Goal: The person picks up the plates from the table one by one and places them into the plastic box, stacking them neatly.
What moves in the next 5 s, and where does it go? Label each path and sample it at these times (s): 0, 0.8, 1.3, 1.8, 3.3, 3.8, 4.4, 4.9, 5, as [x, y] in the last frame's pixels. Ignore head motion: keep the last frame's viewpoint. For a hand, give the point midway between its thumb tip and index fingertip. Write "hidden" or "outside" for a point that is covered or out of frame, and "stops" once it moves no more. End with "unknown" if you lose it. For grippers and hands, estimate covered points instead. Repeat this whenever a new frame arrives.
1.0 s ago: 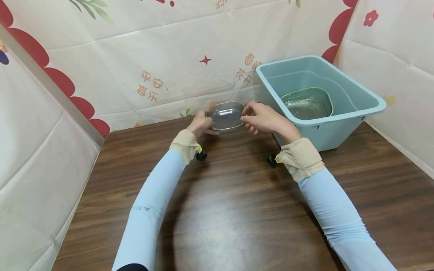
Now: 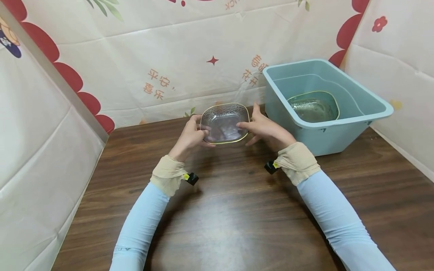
clear gold-rimmed plate: [224, 123] [224, 124] [230, 113] [242, 99] [291, 78] [305, 70] [315, 74] [316, 79] [316, 79]
left hand: [214, 125] [213, 125] [207, 114] [216, 124] [220, 132] stops
right hand: [254, 112] [245, 118] [252, 107] [265, 94] [315, 74] [326, 66] [336, 67] stops

